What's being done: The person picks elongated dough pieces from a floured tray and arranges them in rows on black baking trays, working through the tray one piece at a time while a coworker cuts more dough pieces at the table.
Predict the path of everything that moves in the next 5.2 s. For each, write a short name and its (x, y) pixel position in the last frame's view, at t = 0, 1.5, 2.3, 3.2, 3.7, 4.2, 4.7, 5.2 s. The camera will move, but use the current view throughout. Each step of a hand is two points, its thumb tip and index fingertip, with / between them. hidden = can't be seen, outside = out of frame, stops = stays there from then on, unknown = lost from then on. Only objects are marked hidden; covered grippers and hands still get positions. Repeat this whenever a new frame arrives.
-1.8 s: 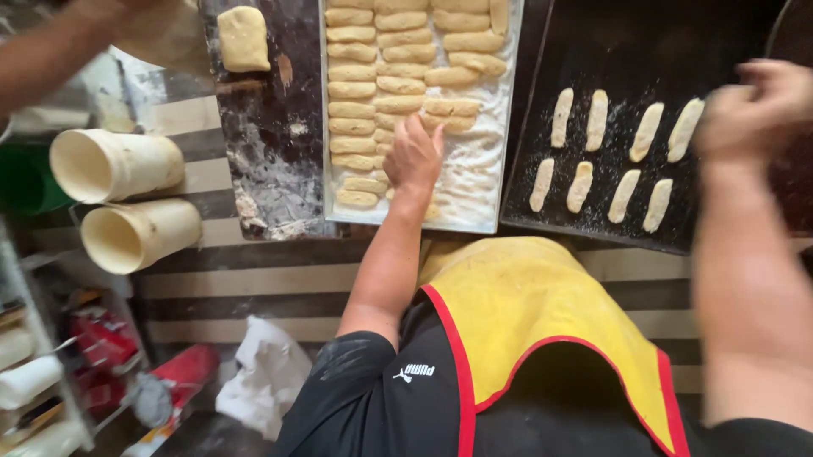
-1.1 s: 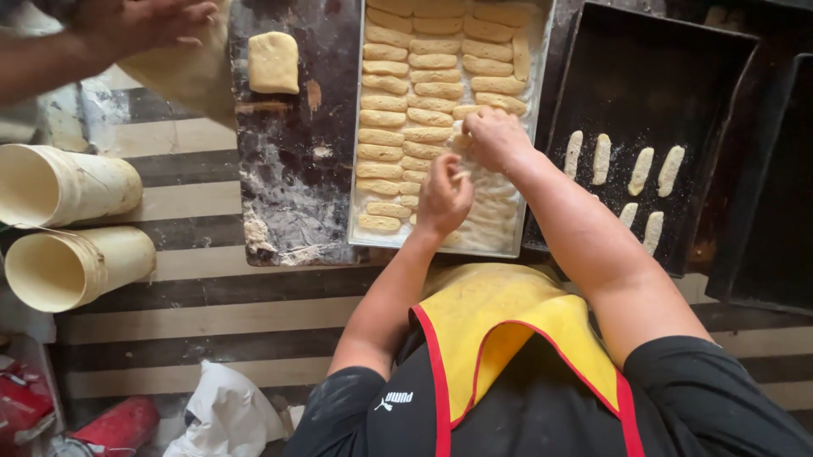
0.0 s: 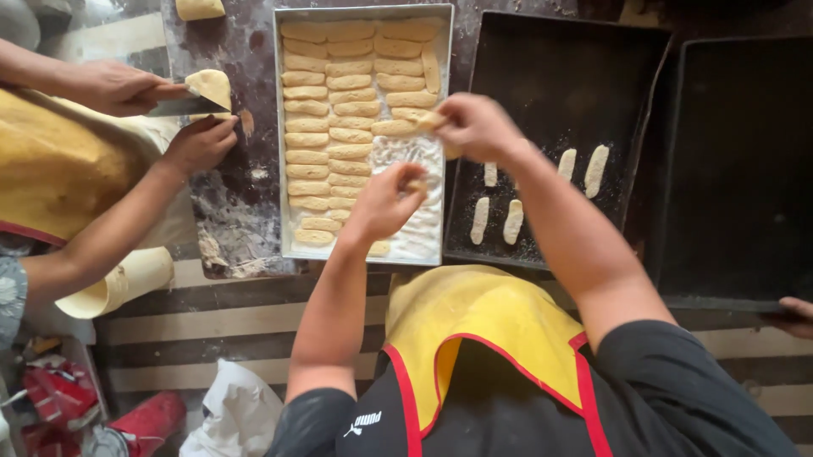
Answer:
elongated dough piece: (432, 122) (478, 111) stops
elongated dough piece: (450, 145) (528, 104) (506, 114) stops
elongated dough piece: (414, 185) (348, 167) (378, 142) (541, 119) (545, 110) (533, 114) (521, 119) (521, 119)
elongated dough piece: (395, 127) (395, 127) (387, 132) (591, 120) (584, 123) (581, 116) (570, 124) (576, 128)
left hand: (424, 189)/(423, 171) (354, 166)/(350, 162) (389, 162)/(390, 145) (537, 137)/(535, 111) (552, 122)/(535, 81) (576, 132)/(567, 88) (557, 143)/(568, 105) (575, 124)/(571, 98)
right hand: (435, 132)/(436, 125) (506, 103)/(522, 77) (398, 132)/(402, 120) (592, 143)/(598, 126) (609, 143)/(613, 133) (561, 245)/(582, 218) (566, 246)/(577, 231) (568, 246)/(577, 233)

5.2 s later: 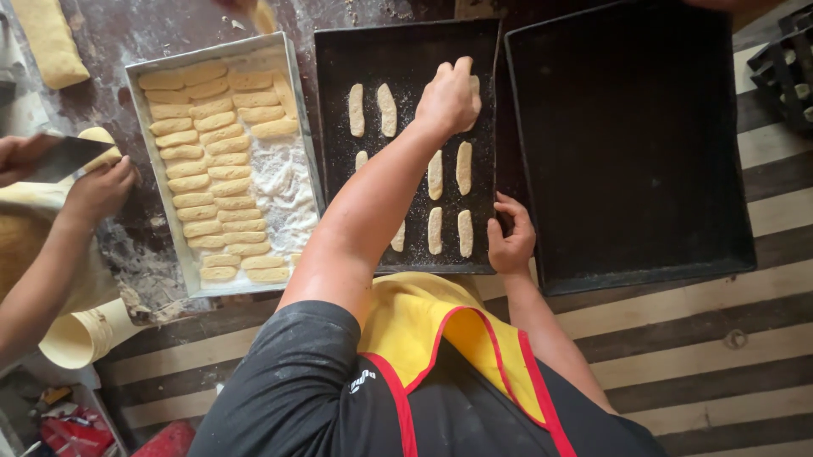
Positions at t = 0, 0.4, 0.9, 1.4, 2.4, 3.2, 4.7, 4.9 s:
elongated dough piece: (356, 109) (356, 109) (356, 109) (342, 138) (361, 65) stops
elongated dough piece: (386, 109) (386, 109) (381, 112) (372, 62) stops
elongated dough piece: (473, 99) (450, 100) stops
elongated dough piece: hidden hidden hidden hidden hidden (233, 234) (363, 8) (364, 4)
elongated dough piece: hidden hidden hidden hidden (278, 237) (257, 225) outside outside
left hand: (473, 95)/(464, 69) (431, 106)/(420, 90) (393, 121)/(371, 105) (344, 114)/(343, 92) (264, 247)/(257, 245) (228, 245)/(223, 224) (342, 6)/outside outside
right hand: (492, 220)/(498, 205) (494, 222)/(499, 207) (492, 223)/(497, 209) (480, 230)/(486, 216) (309, 233)/(293, 228) (259, 228)/(248, 219) (367, 4)/outside outside

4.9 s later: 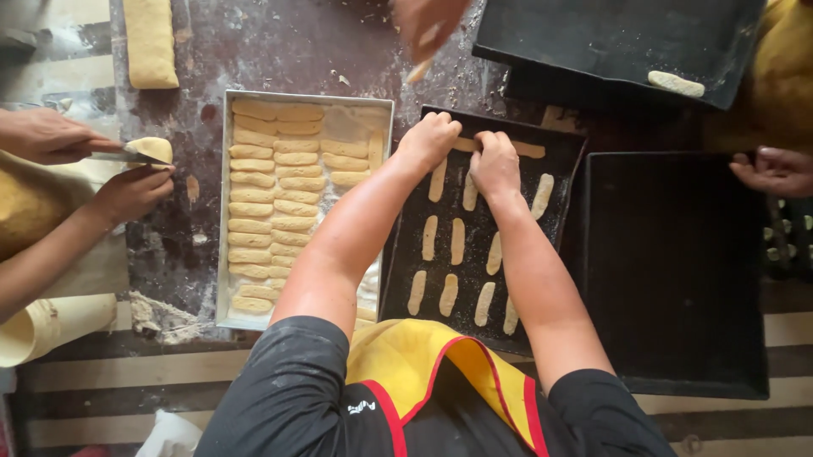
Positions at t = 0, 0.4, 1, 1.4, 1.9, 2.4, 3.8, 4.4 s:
black baking tray: (480, 231) (480, 231) (480, 231) (467, 263) (460, 280) (514, 290) (558, 273) (564, 295)
black baking tray: (676, 273) (676, 273) (676, 273) (675, 272) (663, 272) (590, 264) (390, 237) (415, 229)
elongated dough piece: (462, 145) (435, 140) (510, 231) stops
elongated dough piece: (522, 149) (498, 146) (578, 233) stops
left hand: (445, 138)/(453, 132) (468, 146)/(477, 138) (411, 187)/(418, 166) (392, 303)/(378, 268) (391, 293)/(385, 286) (437, 320)/(449, 266) (310, 275)/(322, 238) (329, 259)/(327, 214)
right hand: (479, 148)/(479, 136) (511, 159)/(508, 137) (562, 245)/(577, 230) (562, 338)/(588, 335) (565, 368)/(582, 364) (501, 399)/(522, 403) (522, 343)/(521, 342) (489, 363)/(482, 357)

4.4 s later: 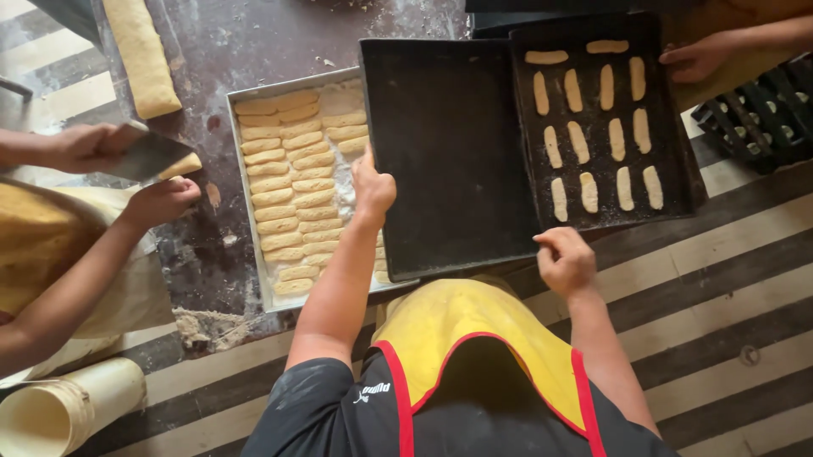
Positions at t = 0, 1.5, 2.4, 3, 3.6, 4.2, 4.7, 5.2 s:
black baking tray: (451, 155) (490, 154) (467, 164) stops
elongated dough piece: hidden hidden (386, 209) (359, 205) (397, 206) (430, 243) stops
elongated dough piece: hidden hidden hidden hidden hidden (389, 225) (387, 222) (419, 225)
left hand: (382, 179)/(374, 138) (417, 204)/(417, 185) (373, 218)/(372, 210) (367, 203)/(353, 200) (400, 207)/(396, 191) (391, 217)/(389, 209) (388, 222)/(372, 220) (430, 223)/(433, 202)
right hand: (548, 243)/(540, 237) (593, 247)/(598, 216) (599, 215)/(604, 198) (426, 219)/(419, 210) (471, 204)/(465, 196) (468, 223)/(466, 207) (448, 233)/(445, 204) (487, 236)/(487, 212)

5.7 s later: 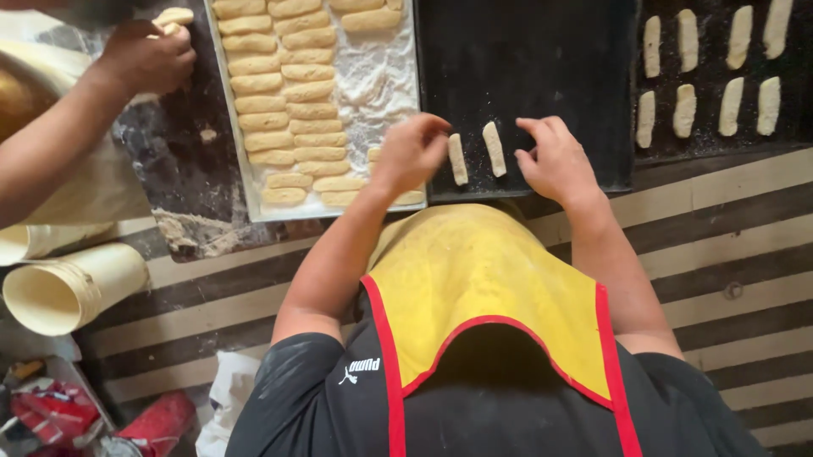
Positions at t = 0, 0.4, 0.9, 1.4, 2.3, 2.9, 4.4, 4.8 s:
elongated dough piece: (494, 149) (490, 151) (487, 155) (483, 158) (483, 158) (483, 158) (472, 149) (480, 171)
elongated dough piece: hidden (397, 152) (400, 146) (458, 125) (528, 163) stops
elongated dough piece: hidden hidden hidden (380, 145) (398, 160) (593, 148) (569, 171) (569, 171)
left hand: (445, 140)/(445, 128) (366, 141)/(362, 133) (396, 143)/(379, 141) (390, 131)/(378, 123) (406, 165)/(408, 146) (569, 175)/(586, 141) (475, 151)/(455, 128) (415, 148)/(408, 125)
right hand: (521, 152)/(521, 124) (484, 170)/(487, 126) (463, 143)/(467, 101) (451, 147)/(444, 130) (550, 166)/(569, 116) (665, 210)/(684, 195) (590, 217)/(598, 199) (639, 246)/(632, 243)

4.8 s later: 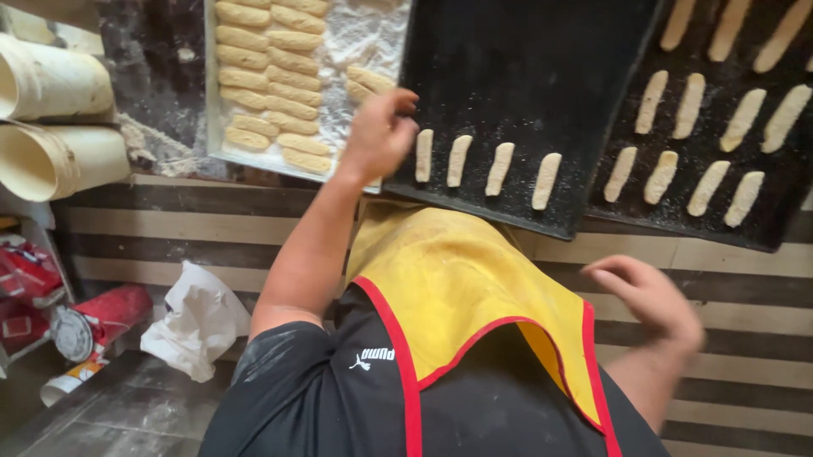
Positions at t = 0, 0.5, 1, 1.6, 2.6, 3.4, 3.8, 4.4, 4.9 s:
elongated dough piece: (368, 161) (368, 161) (389, 159) (389, 163) (488, 85) (478, 83) stops
elongated dough piece: (366, 176) (366, 176) (366, 174) (365, 172) (376, 136) (356, 148) (371, 129) (378, 148) (387, 149)
left hand: (409, 121)/(407, 96) (376, 168)/(359, 170) (398, 173)/(388, 165) (368, 172)/(373, 159) (384, 133)/(387, 127) (355, 160)/(354, 149) (355, 156)/(355, 138) (375, 164)/(370, 137) (386, 164)/(380, 137)
right hand: (597, 275)/(592, 270) (508, 209)/(503, 188) (401, 168)/(394, 150) (401, 169)/(392, 162) (507, 109)/(503, 90) (382, 132)/(379, 115) (388, 140)/(381, 124) (407, 145)/(409, 119) (414, 142)/(411, 127)

